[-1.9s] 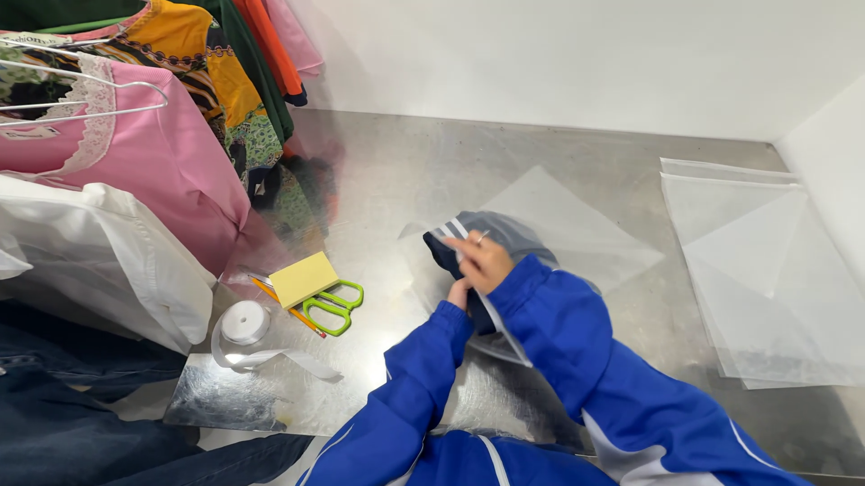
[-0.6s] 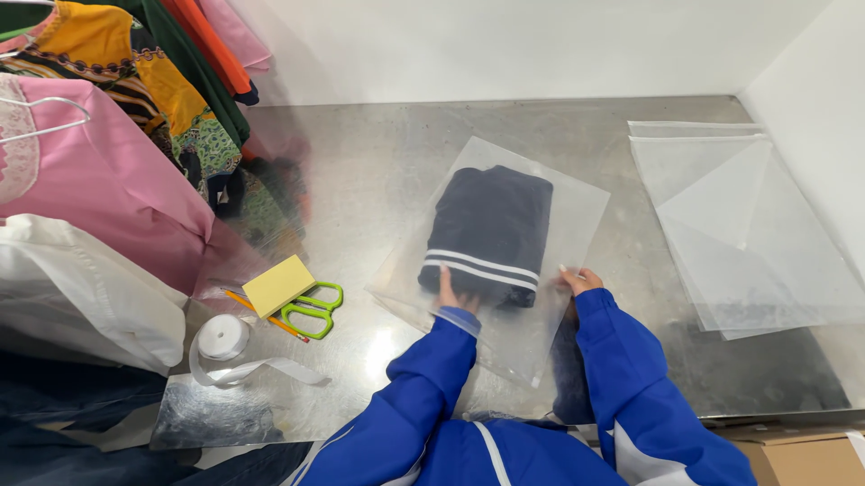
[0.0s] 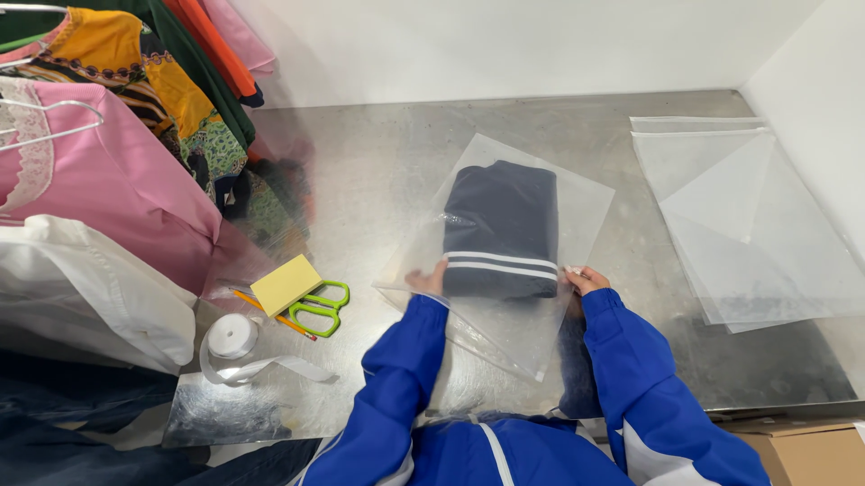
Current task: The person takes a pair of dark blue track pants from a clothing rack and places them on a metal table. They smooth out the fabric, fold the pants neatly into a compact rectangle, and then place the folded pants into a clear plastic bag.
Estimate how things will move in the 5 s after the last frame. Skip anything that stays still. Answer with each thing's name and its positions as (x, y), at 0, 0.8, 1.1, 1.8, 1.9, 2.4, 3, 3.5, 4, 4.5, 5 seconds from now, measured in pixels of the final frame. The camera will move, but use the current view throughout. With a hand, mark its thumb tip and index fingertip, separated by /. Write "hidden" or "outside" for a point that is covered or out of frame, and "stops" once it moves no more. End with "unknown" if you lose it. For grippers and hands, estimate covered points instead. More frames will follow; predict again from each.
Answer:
folded dark blue track pants with white stripes: (500, 231) (507, 230) (508, 223) (511, 220) (501, 210) (445, 208) (440, 204) (447, 194) (449, 211) (454, 215) (450, 198)
clear plastic bag: (497, 252) (507, 262) (508, 261) (509, 254) (499, 243) (456, 240) (454, 245) (454, 241) (454, 245) stops
left hand: (446, 257)/(417, 270) (510, 252)/(478, 270) (493, 244)/(469, 260) (494, 221)/(471, 232) (488, 199)/(455, 212) (448, 223)/(425, 251) (458, 230)/(435, 259) (456, 212)/(433, 232) (488, 247)/(446, 271) (500, 246)/(502, 259) (494, 221)/(471, 245)
right hand: (564, 268)/(565, 267) (586, 270)/(586, 275) (585, 275)/(586, 278) (586, 247)/(581, 259) (572, 238)/(573, 244) (527, 229)/(528, 238) (527, 237)/(527, 248) (519, 244)/(520, 257) (520, 244)/(523, 256) (529, 250)/(530, 261) (528, 247)/(532, 259)

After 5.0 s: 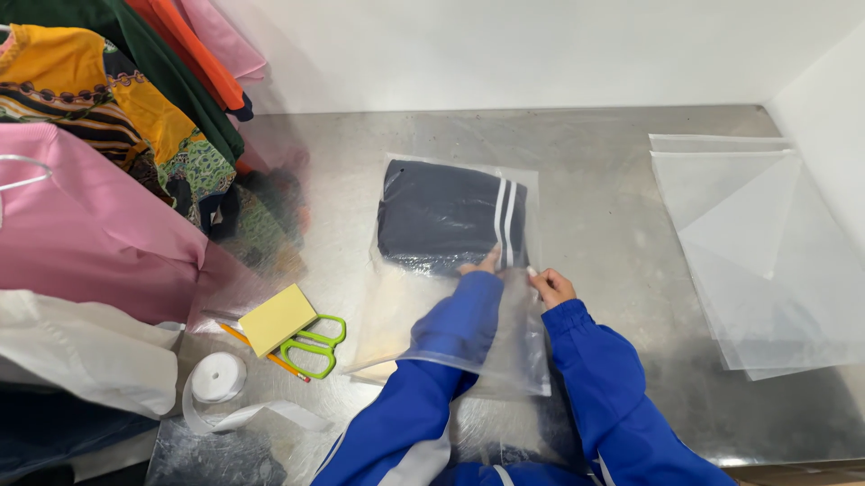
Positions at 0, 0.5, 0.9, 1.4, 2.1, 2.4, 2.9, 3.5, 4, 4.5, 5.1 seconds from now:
folded dark blue track pants with white stripes: (450, 219) (455, 207) (453, 204) (459, 199) (479, 226) (482, 226) (487, 230) (500, 178) (482, 252) (478, 260) (490, 266)
clear plastic bag: (453, 273) (451, 271) (450, 264) (458, 264) (486, 286) (490, 286) (489, 288) (500, 188) (485, 256) (481, 263) (493, 267)
left hand: (496, 247)/(472, 268) (464, 267)/(436, 245) (412, 256)/(402, 251) (384, 342)/(392, 344) (408, 271)/(393, 280) (419, 274)/(412, 274) (410, 263)/(402, 262) (403, 168)/(400, 165) (397, 289)/(390, 303) (394, 290)/(389, 300) (444, 231)/(414, 220)
right hand: (531, 272)/(535, 284) (521, 275)/(525, 285) (522, 260)/(530, 266) (519, 244)/(521, 242) (558, 286)/(559, 281) (562, 269)/(565, 270) (578, 272)/(581, 274) (609, 183)/(604, 181) (581, 296)/(578, 300) (578, 309)/(580, 317) (552, 248)/(572, 228)

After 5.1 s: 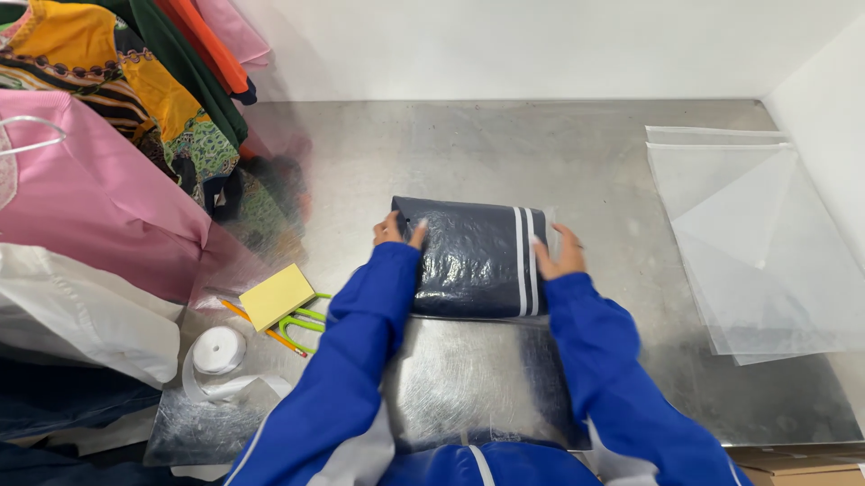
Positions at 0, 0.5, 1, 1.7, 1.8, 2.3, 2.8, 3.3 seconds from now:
folded dark blue track pants with white stripes: (472, 259) (469, 251) (467, 250) (464, 256) (463, 257) (468, 257) (466, 258) (432, 245)
clear plastic bag: (474, 261) (472, 251) (469, 250) (467, 257) (467, 257) (470, 257) (469, 258) (435, 244)
left hand: (427, 225)/(398, 214) (462, 230)/(443, 206) (462, 231)/(443, 205) (424, 247)/(392, 228) (400, 252)/(378, 250) (390, 256)/(384, 269) (387, 250)/(369, 259) (345, 232)/(334, 242)
right hand: (533, 243)/(553, 224) (500, 240)/(510, 215) (498, 239)/(512, 213) (543, 248)/(559, 244) (542, 262)/(548, 267) (549, 272)/(548, 281) (549, 268)/(564, 271) (515, 240)/(517, 248)

